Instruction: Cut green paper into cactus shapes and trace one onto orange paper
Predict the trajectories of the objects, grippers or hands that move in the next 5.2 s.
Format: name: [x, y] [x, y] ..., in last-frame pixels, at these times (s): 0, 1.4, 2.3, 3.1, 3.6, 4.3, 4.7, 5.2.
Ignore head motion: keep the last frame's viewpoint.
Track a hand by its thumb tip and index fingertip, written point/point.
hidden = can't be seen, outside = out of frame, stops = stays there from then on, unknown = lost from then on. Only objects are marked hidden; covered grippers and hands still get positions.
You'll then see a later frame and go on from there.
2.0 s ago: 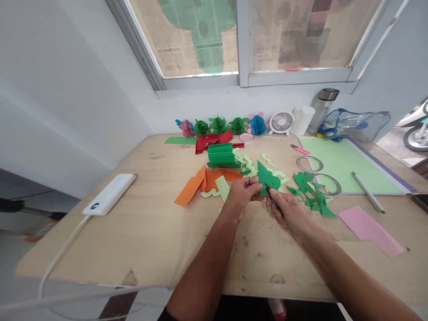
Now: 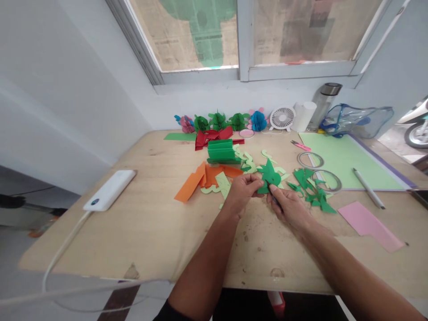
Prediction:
small dark scissors: [273, 196] [272, 196] [271, 195] [271, 194] [271, 193] [276, 187] [290, 182] [286, 188]
left hand: [267, 182]/[262, 186] [264, 182]/[260, 186] [265, 183]/[260, 186] [266, 184]/[262, 186] [266, 183]/[261, 186] [270, 182]/[261, 177] [275, 185]/[268, 180] [270, 181]/[263, 185]
right hand: [269, 184]/[268, 203] [267, 185]/[268, 204] [266, 185]/[268, 205] [267, 185]/[268, 205] [267, 184]/[269, 206] [273, 182]/[272, 199] [277, 184]/[285, 193] [274, 188]/[277, 196]

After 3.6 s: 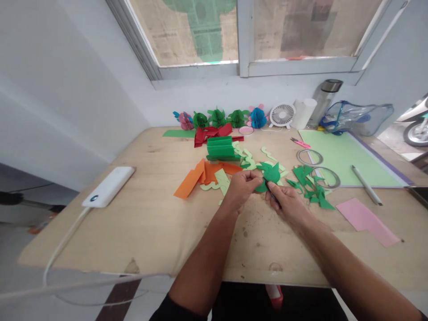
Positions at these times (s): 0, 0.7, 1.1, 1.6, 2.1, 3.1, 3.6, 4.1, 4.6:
small dark scissors: [270, 190] [275, 183] [290, 178] [285, 184] [297, 170] [274, 190] stops
left hand: [265, 180]/[261, 183] [269, 179]/[260, 174] [274, 181]/[268, 177] [269, 178]/[262, 182] [265, 174]/[258, 177] [268, 175]/[261, 175] stops
right hand: [267, 181]/[268, 202] [272, 179]/[271, 195] [276, 181]/[284, 190] [273, 185]/[277, 192] [288, 172]/[286, 177] [272, 177]/[269, 194] stops

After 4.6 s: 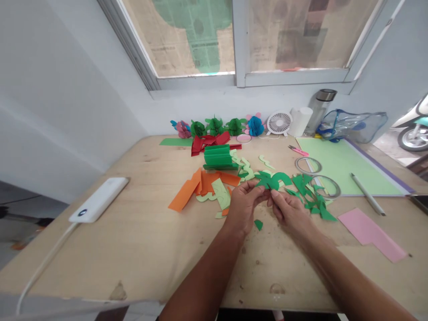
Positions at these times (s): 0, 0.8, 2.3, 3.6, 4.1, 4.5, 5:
small dark scissors: [274, 201] [288, 187] [271, 199] stops
dark green paper cutout: [272, 180] [274, 179] [263, 176] stops
right hand: [271, 189]/[269, 207] [277, 188]/[278, 197] [269, 191]/[265, 207] stops

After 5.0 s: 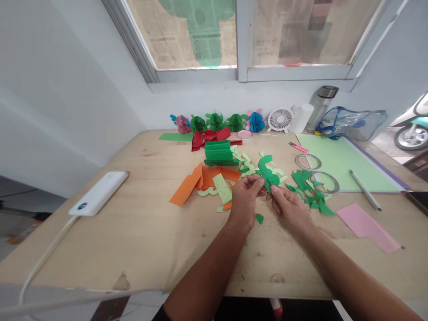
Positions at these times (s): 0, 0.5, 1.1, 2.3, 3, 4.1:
small dark scissors: [273, 195] [273, 194] [273, 194] [276, 190] [285, 188] [291, 181]
left hand: [266, 179]/[261, 182] [268, 178]/[262, 183] [265, 180]/[261, 183] [262, 176]/[258, 180] [272, 181]/[267, 190] [270, 181]/[265, 187]
right hand: [270, 186]/[269, 202] [271, 185]/[269, 202] [271, 186]/[273, 205] [274, 184]/[272, 199] [271, 190]/[276, 195] [279, 182]/[277, 191]

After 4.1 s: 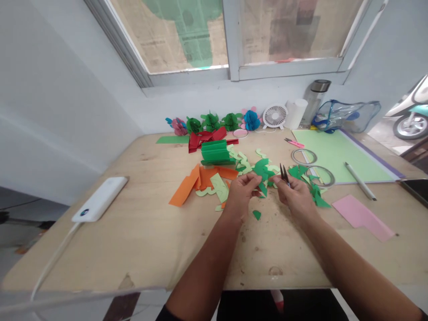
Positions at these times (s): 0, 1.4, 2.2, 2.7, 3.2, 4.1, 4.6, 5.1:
small dark scissors: [285, 177] [288, 178] [275, 186] [306, 170] [317, 167] [322, 168] [335, 165] [353, 163]
dark green paper cutout: [263, 172] [264, 172] [264, 172] [264, 172] [267, 172] [274, 171] stops
light green paper strip with traced outlines: [219, 187] [224, 195] [255, 184] [273, 176] [283, 169] [289, 166] [300, 161] [313, 155]
small dark green paper scrap: [257, 215] [257, 215] [257, 215] [257, 215] [257, 215] [258, 206] hidden hidden
left hand: [264, 177]/[259, 184] [217, 195]/[225, 192] [243, 191]/[248, 192] [251, 194]/[253, 186] unknown
right hand: [272, 178]/[271, 187] [279, 179]/[276, 181] [261, 191]/[260, 185] [290, 169]/[293, 175] [301, 165]/[305, 170] [306, 163]/[314, 170] [317, 159]/[326, 168] [332, 155]/[341, 168]

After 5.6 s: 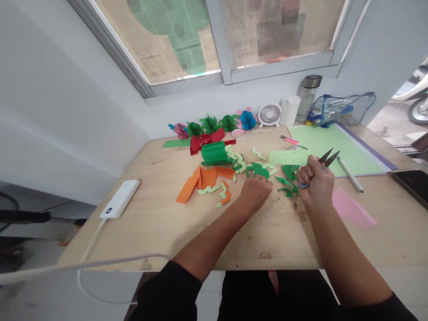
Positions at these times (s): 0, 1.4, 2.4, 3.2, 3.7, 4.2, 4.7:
small dark scissors: [324, 161] [308, 163] [273, 175] [260, 185] stops
light green paper strip with traced outlines: [290, 158] [276, 164] [246, 169] [237, 168] stops
left hand: [263, 186]/[264, 188] [246, 164]/[251, 162] [257, 171]/[258, 176] [250, 170]/[251, 174] [252, 171]/[253, 180] stops
right hand: [307, 155]/[316, 164] [293, 159]/[299, 166] [264, 173]/[267, 178] [259, 175]/[254, 186] stops

